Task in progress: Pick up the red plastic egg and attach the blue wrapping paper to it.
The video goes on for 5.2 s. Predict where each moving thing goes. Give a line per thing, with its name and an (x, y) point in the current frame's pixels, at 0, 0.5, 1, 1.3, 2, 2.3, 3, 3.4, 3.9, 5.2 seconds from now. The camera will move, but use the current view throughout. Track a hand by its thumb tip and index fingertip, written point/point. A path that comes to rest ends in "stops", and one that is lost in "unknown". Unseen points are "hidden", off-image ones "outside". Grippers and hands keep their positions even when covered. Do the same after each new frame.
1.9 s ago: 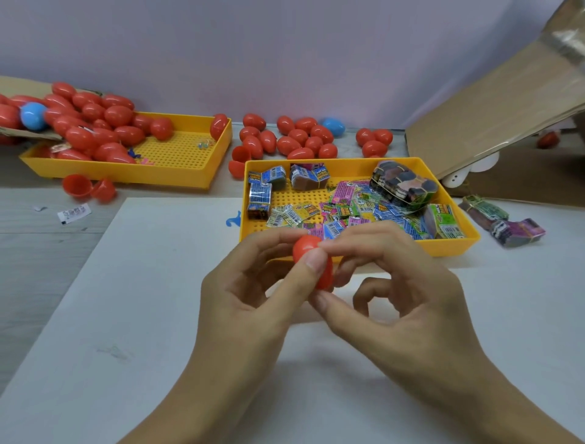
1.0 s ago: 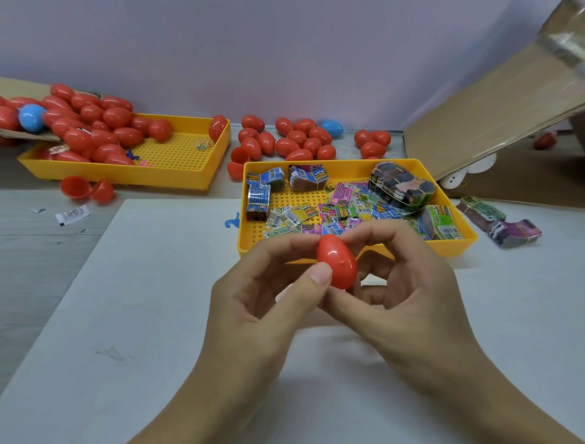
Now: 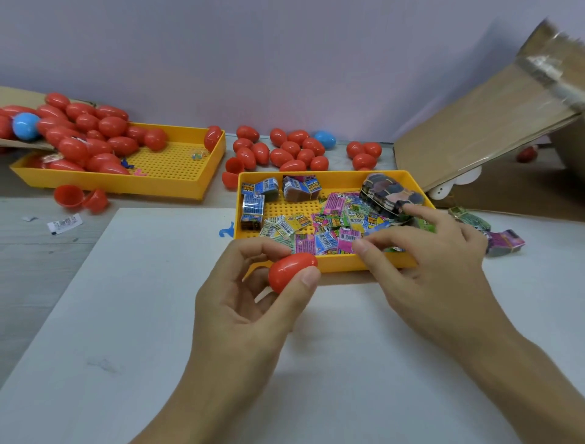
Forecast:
red plastic egg: (292, 273) (291, 293) (279, 299) (277, 294) (269, 293) (258, 286) (280, 300) (288, 291) (286, 273) (305, 274)
blue wrapping sleeve: hidden (367, 243) (324, 273) (312, 273) (325, 270) (317, 268) (339, 286) (337, 280) (331, 283) (336, 284)
left hand: (320, 283)/(298, 258) (318, 292)/(303, 275) (341, 293)/(329, 300) (322, 280)/(330, 287) (315, 271)/(328, 270) (297, 263)/(312, 276) (331, 293)/(331, 310) (296, 275)/(314, 260) (296, 281)/(314, 254) (325, 297)/(324, 242)
right hand: (357, 245)/(359, 250) (371, 235)/(378, 208) (331, 272)/(328, 238) (330, 278)/(315, 258) (331, 278)/(332, 282) (332, 277)/(332, 284) (335, 284)/(325, 284) (345, 275)/(328, 258) (335, 279)/(319, 261) (352, 267)/(334, 257)

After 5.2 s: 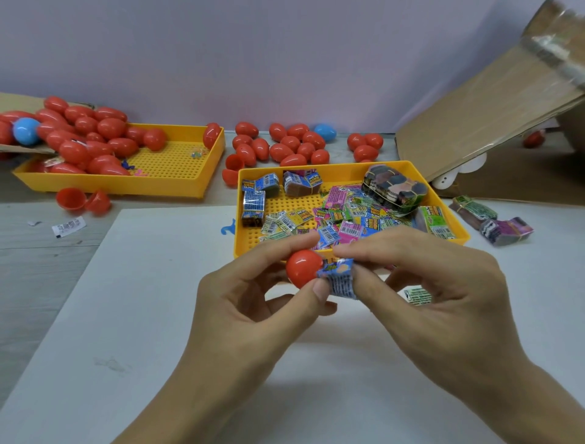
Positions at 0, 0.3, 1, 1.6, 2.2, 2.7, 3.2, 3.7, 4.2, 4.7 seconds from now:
red plastic egg: (306, 269) hidden hidden (314, 265) (327, 272) (336, 270) (336, 275) (325, 269) (325, 273) (326, 259)
blue wrapping sleeve: (338, 277) hidden hidden (341, 275) (354, 286) (353, 283) (344, 284) (336, 273) (323, 274) (322, 256)

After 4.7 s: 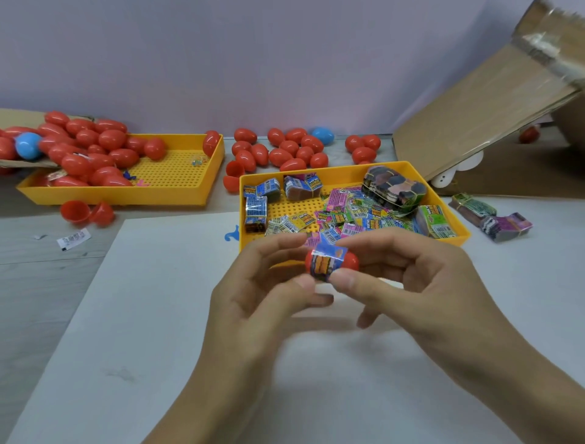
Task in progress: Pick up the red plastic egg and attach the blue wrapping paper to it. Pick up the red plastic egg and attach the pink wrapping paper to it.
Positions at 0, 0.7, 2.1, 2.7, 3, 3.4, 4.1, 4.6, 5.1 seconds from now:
red plastic egg: (332, 263) (349, 241) hidden hidden hidden hidden hidden hidden hidden
blue wrapping sleeve: (327, 260) (340, 240) hidden hidden hidden hidden hidden hidden hidden
red plastic egg: hidden hidden hidden (329, 244) (332, 270) (319, 281) (315, 279) (322, 273) (306, 273)
left hand: (312, 285)/(315, 243) (319, 285)/(306, 233) (137, 176)/(126, 183) (304, 241)/(327, 231) (314, 273)/(329, 250) (289, 248)/(319, 290) (330, 276)/(320, 265) (336, 304)/(301, 237) (336, 277)/(299, 261)
right hand: (339, 284)/(334, 247) (350, 258)/(353, 226) (294, 294)/(292, 291) (355, 229)/(331, 284) (337, 240)/(335, 293) (330, 259)/(337, 308) (333, 301)/(317, 263) (335, 268)/(326, 264) (331, 289)/(316, 262)

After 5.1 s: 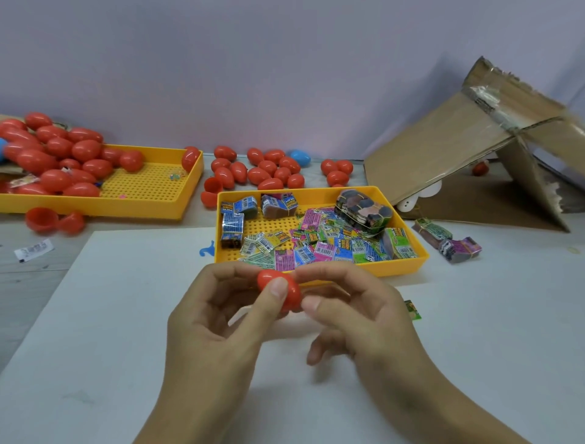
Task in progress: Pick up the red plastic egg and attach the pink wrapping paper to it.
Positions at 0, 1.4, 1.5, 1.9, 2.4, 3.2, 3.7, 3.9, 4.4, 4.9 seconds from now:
red plastic egg: (279, 289) (291, 285) (290, 283) (273, 278) (263, 287) (247, 302) (265, 314) (260, 315) (256, 312) (276, 330)
pink wrapping sleeve: (324, 252) (324, 252) (324, 252) (324, 252) (354, 257) (277, 281) (302, 300) (305, 312) (311, 306) (313, 307)
blue wrapping sleeve: hidden hidden hidden hidden hidden (323, 293) (335, 302) (342, 307) stops
left hand: (307, 293)/(273, 277) (303, 307)/(273, 227) (290, 295)/(279, 238) (260, 271)/(272, 265) (263, 280)/(274, 265) (306, 299)/(293, 290) (310, 312)/(312, 308) (304, 308)/(306, 308) (300, 307)/(305, 304) (306, 330)/(307, 325)
right hand: (302, 304)/(289, 279) (310, 280)/(299, 284) (322, 281)/(303, 279) (306, 286)/(322, 238) (335, 258)/(344, 258) (315, 296)/(316, 261) (301, 299)/(301, 288) (308, 307)/(295, 299) (307, 295)/(311, 287) (314, 306)/(324, 298)

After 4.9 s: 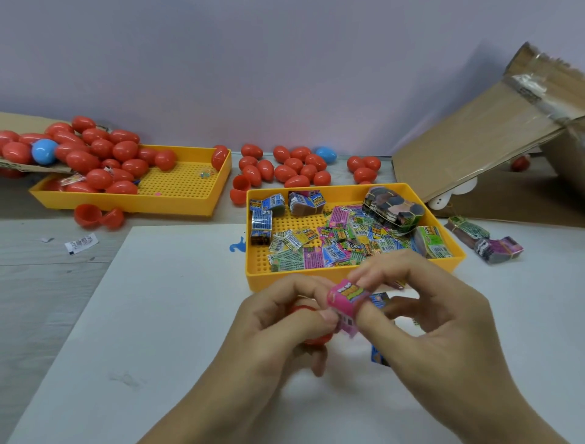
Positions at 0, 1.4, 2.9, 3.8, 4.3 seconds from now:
red plastic egg: (310, 325) (285, 323) (307, 284) (304, 284) (300, 285)
pink wrapping sleeve: (346, 304) (333, 288) (339, 274) (328, 280) (326, 283)
left hand: (341, 327)/(341, 322) (338, 304)/(335, 307) (326, 296)/(321, 267) (326, 297)/(326, 254) (318, 297)/(319, 247)
right hand: (349, 303)/(360, 296) (342, 297)/(351, 287) (342, 289)/(345, 276) (338, 296)/(334, 290) (355, 288)/(329, 290)

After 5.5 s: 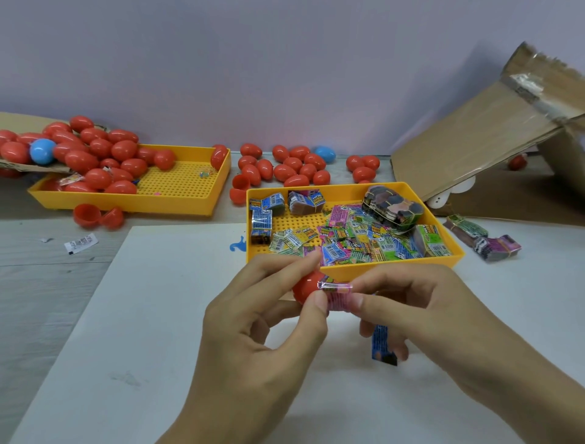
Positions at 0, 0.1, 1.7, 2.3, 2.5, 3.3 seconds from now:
red plastic egg: (311, 287) (313, 286) (333, 284) (327, 289) (331, 288) (324, 292)
pink wrapping sleeve: (335, 296) (336, 294) (355, 290) (351, 283) (360, 285) (346, 284)
left hand: (321, 295)/(325, 242) (320, 295)/(326, 241) (345, 306)/(344, 258) (350, 309)/(335, 269) (356, 309)/(339, 269) (345, 314)/(336, 273)
right hand: (357, 302)/(335, 298) (357, 300)/(339, 297) (366, 269)/(336, 268) (352, 298)/(359, 307) (370, 283)/(367, 300) (356, 293)/(340, 293)

